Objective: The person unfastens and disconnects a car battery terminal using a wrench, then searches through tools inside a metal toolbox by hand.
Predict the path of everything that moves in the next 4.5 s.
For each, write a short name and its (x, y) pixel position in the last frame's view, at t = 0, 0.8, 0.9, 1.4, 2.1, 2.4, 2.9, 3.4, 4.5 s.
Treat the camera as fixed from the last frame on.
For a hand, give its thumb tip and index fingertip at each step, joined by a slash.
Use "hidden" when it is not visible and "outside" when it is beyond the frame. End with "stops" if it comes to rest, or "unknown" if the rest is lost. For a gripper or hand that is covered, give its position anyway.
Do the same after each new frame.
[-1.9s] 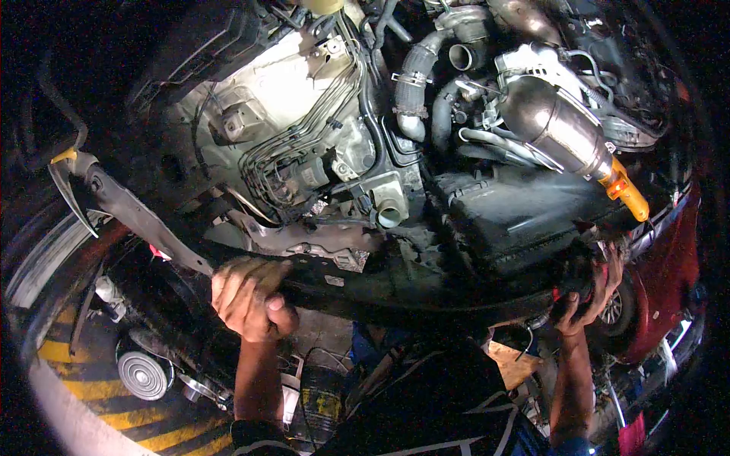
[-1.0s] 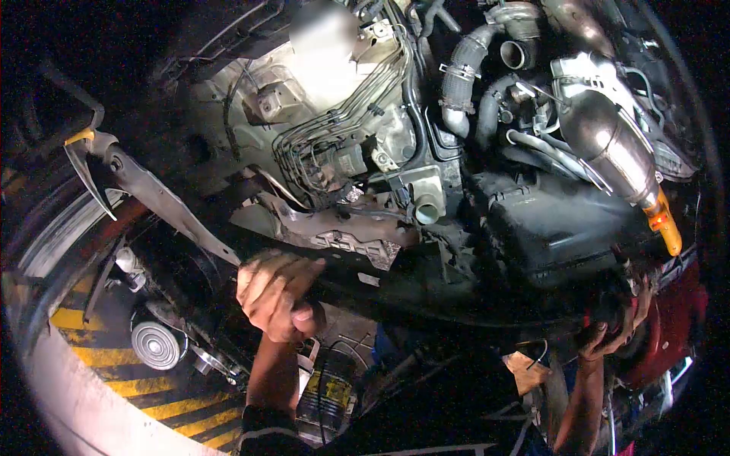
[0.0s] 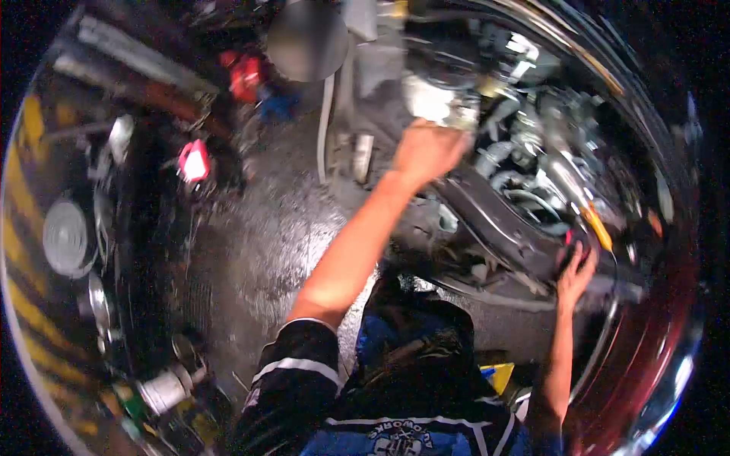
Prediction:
work lamp with yellow handle: (579, 199) (579, 199) (579, 199) (579, 199) (579, 199) (579, 199) (579, 199) (590, 195) (605, 213)
red and black cap: (576, 242) (458, 401) (448, 409) (453, 355) (433, 372) (435, 371) (421, 412) (428, 411) (582, 358)
left hand: (460, 141)/(451, 141) (304, 198)/(299, 194) (314, 211)/(309, 211) (332, 187)/(326, 188) (336, 189)/(331, 194) (365, 227)/(358, 226) (499, 356)/(481, 355) (616, 229)/(594, 191) (630, 237)/(614, 233)
right hand: (580, 247)/(590, 237) (452, 405)/(449, 402) (462, 399)/(458, 395) (456, 364)/(461, 352) (433, 377)/(431, 373) (442, 371)/(443, 367) (430, 408)/(427, 403) (439, 413)/(436, 409) (588, 353)/(587, 351)

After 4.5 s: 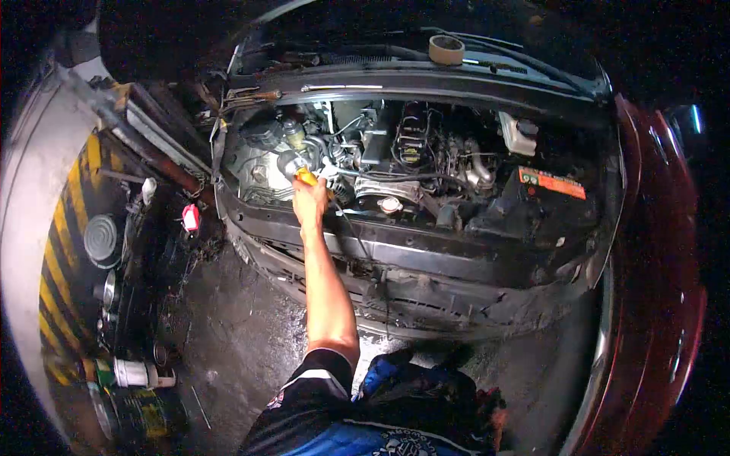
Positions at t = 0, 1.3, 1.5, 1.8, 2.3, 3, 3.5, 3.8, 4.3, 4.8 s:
work lamp with yellow handle: (302, 174) (456, 205) (450, 202) (423, 195) (437, 202) (446, 193) stops
red and black cap: (487, 401) (582, 252) (572, 247) (575, 246) (577, 242) (571, 254) (590, 245) (597, 230) stops
left hand: (323, 177)/(298, 182) (444, 239)/(445, 196) (441, 232)/(442, 191) (409, 222)/(415, 186) (419, 228)/(424, 191) (435, 214)/(435, 182) (493, 228)/(483, 208) (488, 225)/(478, 210) stops
right hand: (499, 394)/(499, 391) (587, 241)/(595, 244) (573, 233)/(585, 235) (571, 230)/(582, 231) (571, 232)/(581, 230) (571, 234)/(580, 232) (593, 237)/(603, 231) (603, 218)/(607, 213) (599, 227)/(607, 220) (602, 223)/(607, 220)

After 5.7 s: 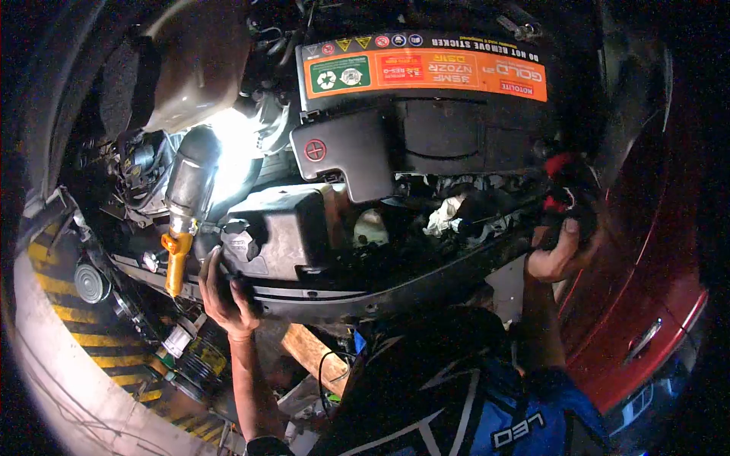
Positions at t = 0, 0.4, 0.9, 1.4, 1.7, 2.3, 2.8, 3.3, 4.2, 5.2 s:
red and black cap: (567, 196) (567, 196) (567, 178) (286, 284) (289, 287) (289, 287) (303, 290) (300, 310) (300, 310) (299, 303)
black plastic battery terminal cover: (346, 153) (346, 153) (346, 153) (346, 153) (346, 153) (346, 153) (346, 153) (342, 147) (437, 142) (434, 144)
left hand: (234, 279)/(216, 252) (233, 279)/(216, 253) (230, 286)/(212, 265) (191, 313)/(185, 282) (203, 307)/(194, 284) (204, 295)/(197, 276) (271, 330)/(247, 309) (316, 187)/(303, 155) (505, 221)/(527, 170) (299, 306)/(272, 310)
right hand: (573, 220)/(588, 197) (573, 222)/(590, 196) (572, 220)/(599, 212) (287, 366)/(261, 358) (414, 361)/(425, 340) (636, 226)/(636, 200) (621, 192)/(612, 165) (632, 166)/(617, 145) (618, 161)/(610, 144) (529, 305)/(508, 293)

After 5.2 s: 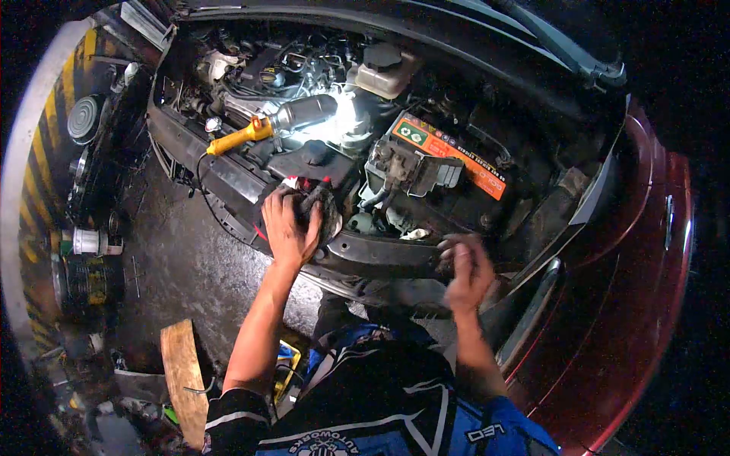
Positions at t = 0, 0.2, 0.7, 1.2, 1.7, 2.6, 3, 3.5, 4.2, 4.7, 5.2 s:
red and black cap: (308, 212) (303, 210) (299, 211) (292, 203) (287, 194) stops
small metal wrench: hidden hidden hidden hidden hidden hidden hidden hidden hidden (322, 417) (240, 386)
left hand: (315, 206)/(298, 194) (310, 204)/(294, 193) (306, 206)/(301, 186) (281, 206)/(257, 185) (307, 325)/(306, 323) (338, 393)/(343, 390) (323, 420)/(327, 417) (310, 420)/(315, 422) (313, 419)/(316, 417) (318, 414)/(323, 414) (248, 388)/(246, 383)
right hand: (461, 247)/(449, 240) (410, 267)/(403, 263) (404, 247)/(399, 243) (399, 246)/(399, 241) (359, 225)/(361, 217) (271, 370)/(272, 362) (299, 409)/(296, 402) (290, 406)/(287, 398) (288, 406)/(287, 395) (286, 409)/(286, 400) (244, 405)/(238, 385)

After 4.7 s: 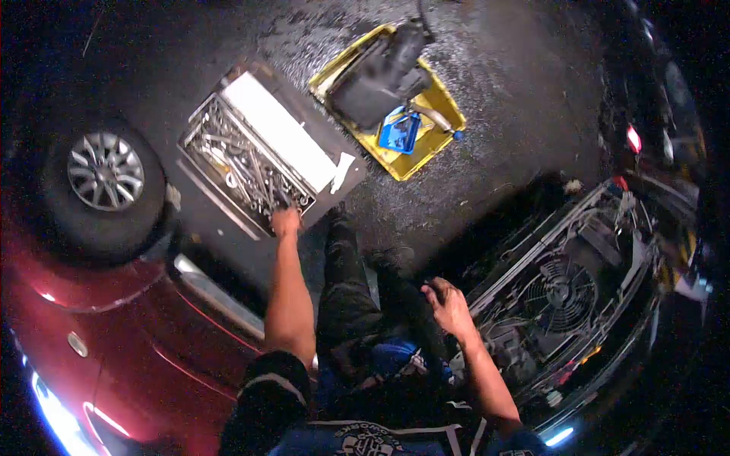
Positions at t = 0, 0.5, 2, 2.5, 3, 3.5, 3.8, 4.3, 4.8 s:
small metal wrench: (286, 209) (539, 341) (529, 414) (534, 412) (554, 406) (529, 412) (525, 413) (540, 410) (551, 402)
left hand: (295, 204)/(291, 208) (529, 336)/(532, 330) (555, 407)/(556, 404) stops
right hand: (426, 291)/(432, 282) (537, 376)/(547, 359) (529, 419)/(529, 413) (536, 417)/(533, 412) (557, 407)/(554, 407) (528, 418)/(530, 414) (524, 416)/(526, 413) (546, 409)/(542, 406) (550, 409)/(547, 405)

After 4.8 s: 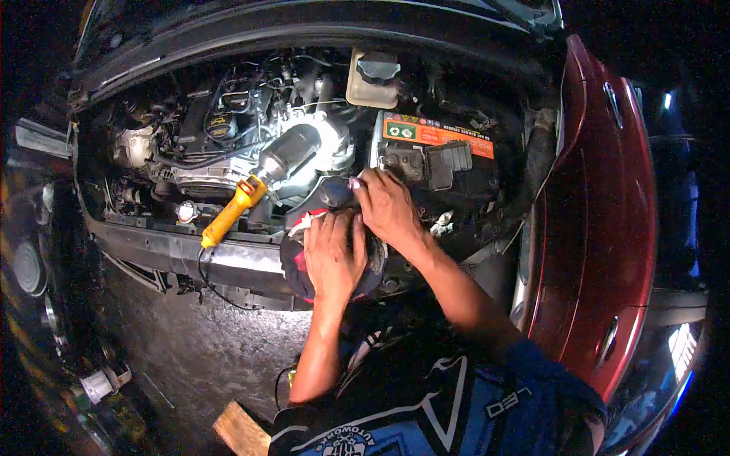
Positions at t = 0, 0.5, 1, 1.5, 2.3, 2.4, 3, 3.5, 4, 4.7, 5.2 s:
red and black cap: (332, 253) (331, 255) (331, 254) (331, 255) (332, 254) (332, 254) (335, 256) (364, 247) stops
small metal wrench: (358, 182) (373, 165) (421, 176) (358, 174) (426, 51) outside outside stops
black plastic battery terminal cover: (449, 161) (449, 161) (449, 161) (449, 161) (449, 161) (449, 161) (449, 161) (449, 161) (411, 161) (405, 162) (410, 172)
left hand: (358, 223)/(350, 216) (357, 222)/(352, 216) (357, 221)/(348, 217) (357, 223)/(349, 218) (355, 224)/(348, 216) (356, 222)/(349, 215) (354, 221)/(346, 215) (396, 138)/(379, 133) (392, 111)/(370, 127) (406, 141)/(371, 135) (417, 150)/(398, 138)
right hand: (371, 177)/(374, 181) (375, 164)/(382, 175) (429, 162)/(418, 170) (364, 173)/(368, 175) (428, 80)/(424, 69) outside (440, 16)/(439, 16) (419, 205)/(431, 206) (431, 183)/(440, 166) (402, 186)/(431, 171) (408, 184)/(431, 174)

